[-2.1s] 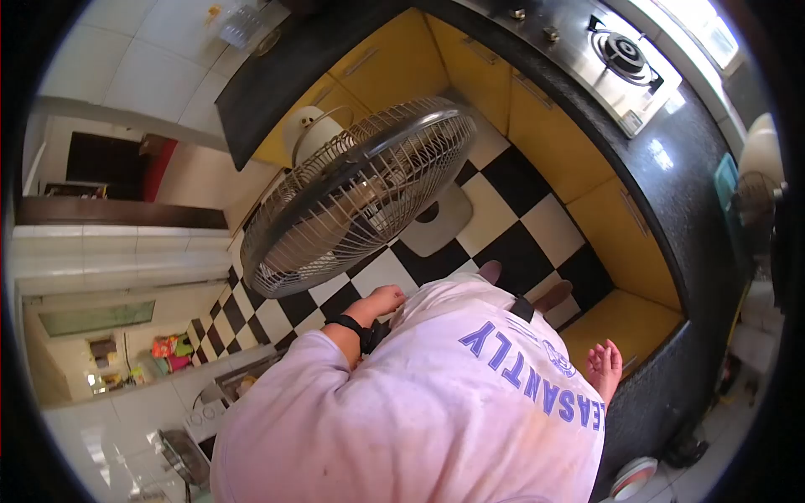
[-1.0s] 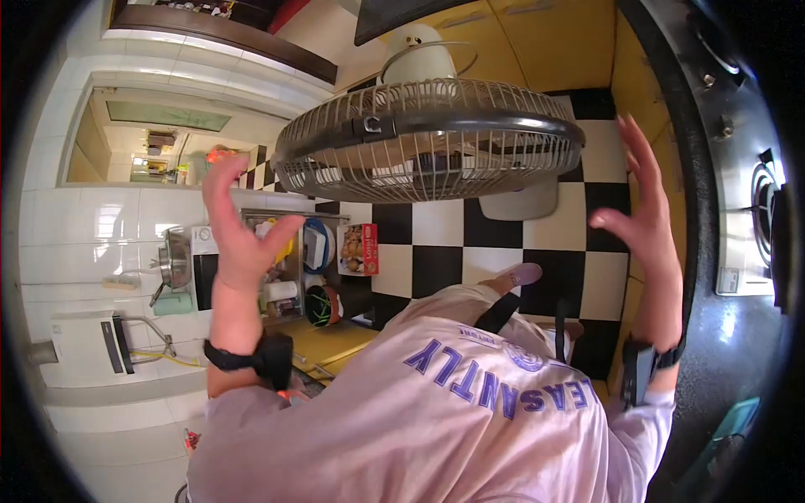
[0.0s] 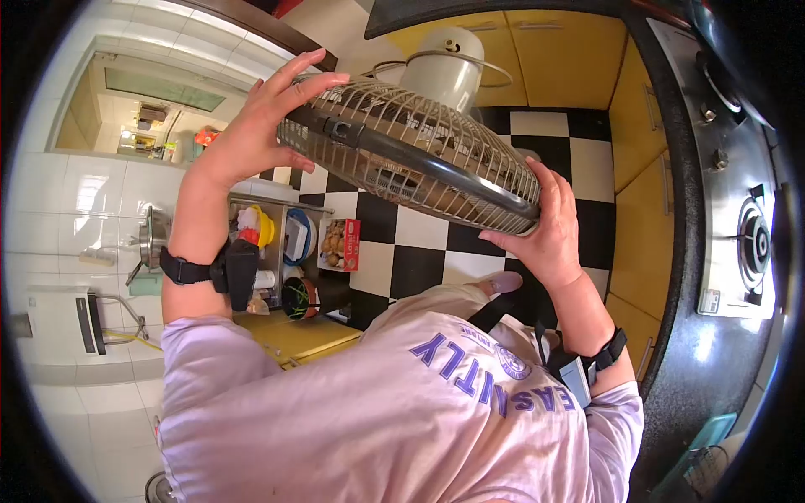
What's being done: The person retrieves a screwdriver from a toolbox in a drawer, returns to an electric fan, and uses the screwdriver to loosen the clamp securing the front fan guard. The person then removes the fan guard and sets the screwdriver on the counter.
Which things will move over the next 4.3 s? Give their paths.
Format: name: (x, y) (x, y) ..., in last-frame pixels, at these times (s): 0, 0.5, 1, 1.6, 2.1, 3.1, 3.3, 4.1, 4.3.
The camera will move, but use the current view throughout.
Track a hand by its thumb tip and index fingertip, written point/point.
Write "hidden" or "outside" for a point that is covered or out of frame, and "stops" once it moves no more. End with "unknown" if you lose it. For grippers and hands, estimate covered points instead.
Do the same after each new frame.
pedestal fan with wire guard: (413, 151) (393, 145) (380, 148) (385, 149) (413, 146) (455, 134) stops
left hand: (305, 161)/(344, 77) (297, 158)/(332, 76) (297, 164)/(330, 75) (299, 164)/(330, 75) (320, 172)/(343, 75) unknown

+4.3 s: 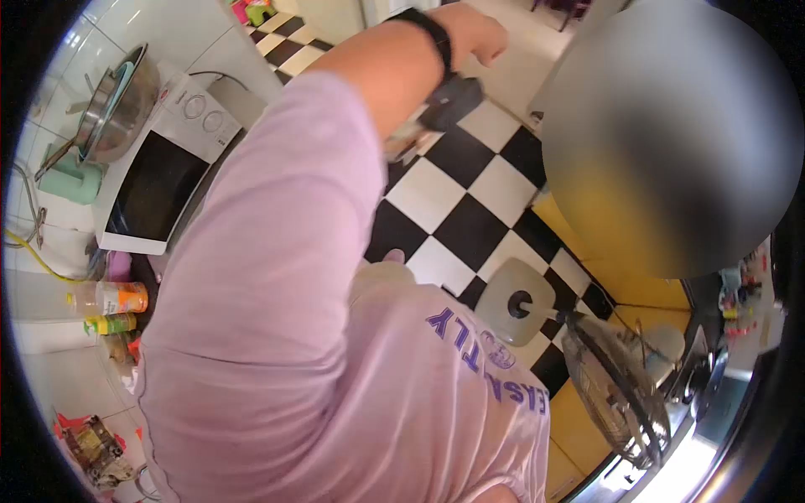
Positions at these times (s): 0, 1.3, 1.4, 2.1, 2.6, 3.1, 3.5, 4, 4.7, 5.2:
left hand: (485, 53)/(488, 45) (456, 2)/(456, 5) outside outside outside outside outside outside outside outside
right hand: (508, 344)/(506, 344) (529, 105)/(529, 111) (524, 83)/(524, 88) (549, 8)/(550, 13) outside outside outside outside outside outside

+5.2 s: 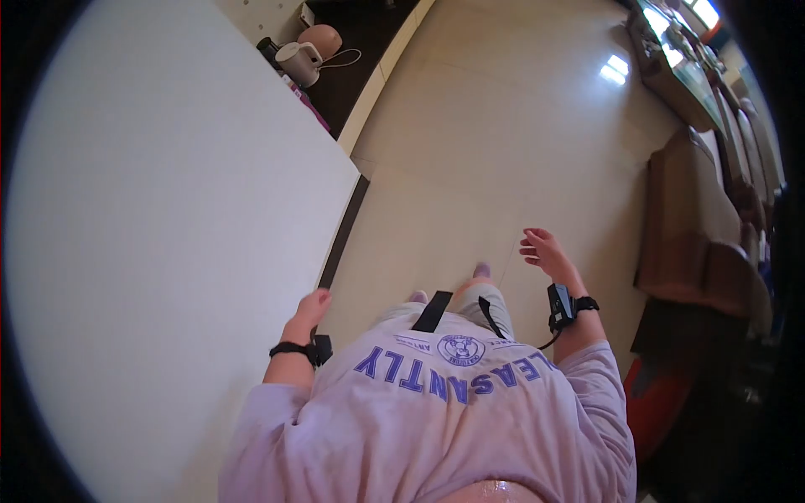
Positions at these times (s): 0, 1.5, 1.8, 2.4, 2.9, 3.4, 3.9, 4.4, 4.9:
wooden drawer with cream front: (360, 111) hidden (369, 128) (380, 130) (395, 136) stops
left hand: (330, 298)/(327, 295) (365, 131)/(368, 134) (359, 137)/(359, 139) (374, 136)/(374, 133) (374, 113)/(375, 109) (375, 119)/(374, 117) (372, 91)/(373, 97) (371, 87)/(368, 101) (372, 90)/(369, 103)
right hand: (527, 226)/(524, 227) (373, 94)/(377, 105) (374, 93)/(367, 107) (382, 97)/(377, 106) (407, 111)/(408, 114) (380, 90)/(376, 86) (380, 83)/(378, 73) (377, 83)/(380, 77) (398, 90)/(388, 86)

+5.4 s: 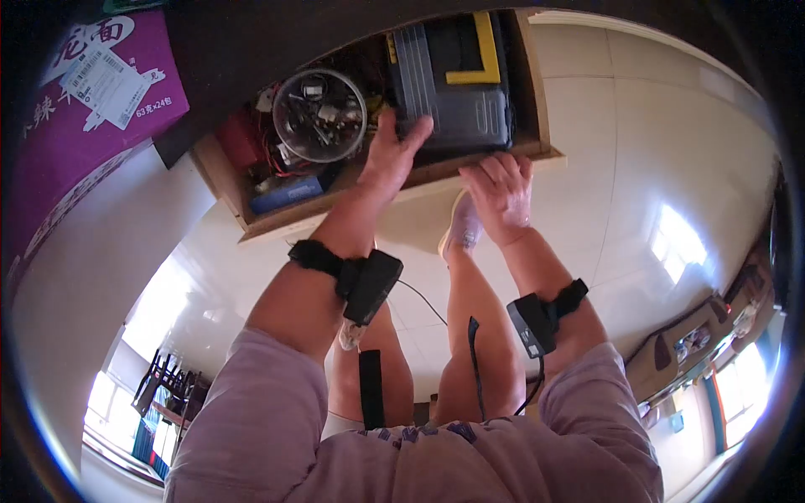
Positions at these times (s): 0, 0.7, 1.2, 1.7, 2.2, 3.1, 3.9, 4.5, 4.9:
wooden drawer with cream front: (377, 136) (351, 156) stops
black toolbox with yellow handle: (449, 75) (448, 82) (455, 84) (475, 205) outside outside hidden outside outside
left hand: (430, 115)/(404, 100) (424, 124)/(417, 125) (415, 129)/(412, 140) (421, 386)/(392, 338) (292, 42)/(269, 52) outside unknown
right hand: (471, 181)/(468, 170) (497, 80)/(497, 87) (493, 74)/(503, 96) (559, 309)/(573, 253) outside outside unknown

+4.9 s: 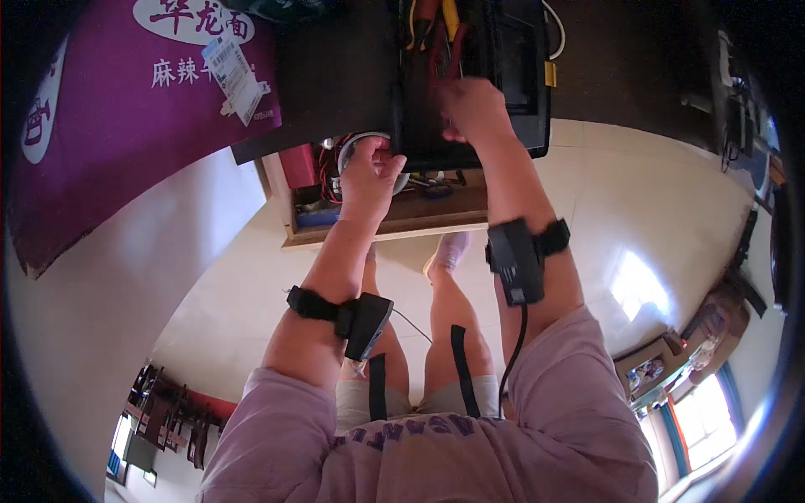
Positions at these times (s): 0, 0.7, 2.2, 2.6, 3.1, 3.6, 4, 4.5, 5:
long screwdriver with clear handle: (462, 97) (459, 91) outside outside outside (135, 480) (103, 450) (62, 385) (50, 361)
right hand: (448, 102)/(447, 108) (453, 114)/(457, 108) outside outside outside (123, 472)/(131, 471) (96, 442)/(101, 442) (59, 378)/(63, 379) (49, 354)/(52, 356)

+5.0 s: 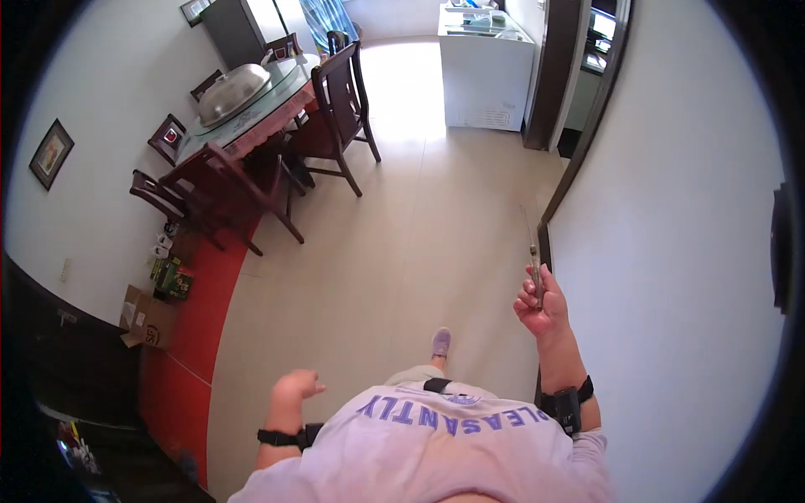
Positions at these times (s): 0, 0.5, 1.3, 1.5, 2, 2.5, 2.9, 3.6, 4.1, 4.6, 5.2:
long screwdriver with clear handle: (533, 254) (544, 146) (618, 79) (628, 69) (647, 51) (670, 105) (691, 133) (709, 135) (700, 99) (669, 84) hidden
left hand: (324, 381)/(316, 372) (480, 149)/(478, 142) (515, 77)/(518, 79) (525, 68)/(527, 70) (574, 59)/(577, 63) (647, 75)/(647, 77) (678, 67)/(679, 66) (678, 91)/(675, 87) (662, 84)/(658, 82) (664, 94)/(659, 96) (623, 59)/(617, 61)
right hand: (542, 268)/(528, 272) (548, 149)/(542, 152) (602, 31)/(598, 33) (618, 30)/(615, 32) (648, 51)/(645, 52) (673, 105)/(669, 106) (693, 134)/(689, 133) (705, 132)/(706, 134) (696, 100)/(697, 101) (673, 88)/(672, 88) (644, 99)/(643, 99)

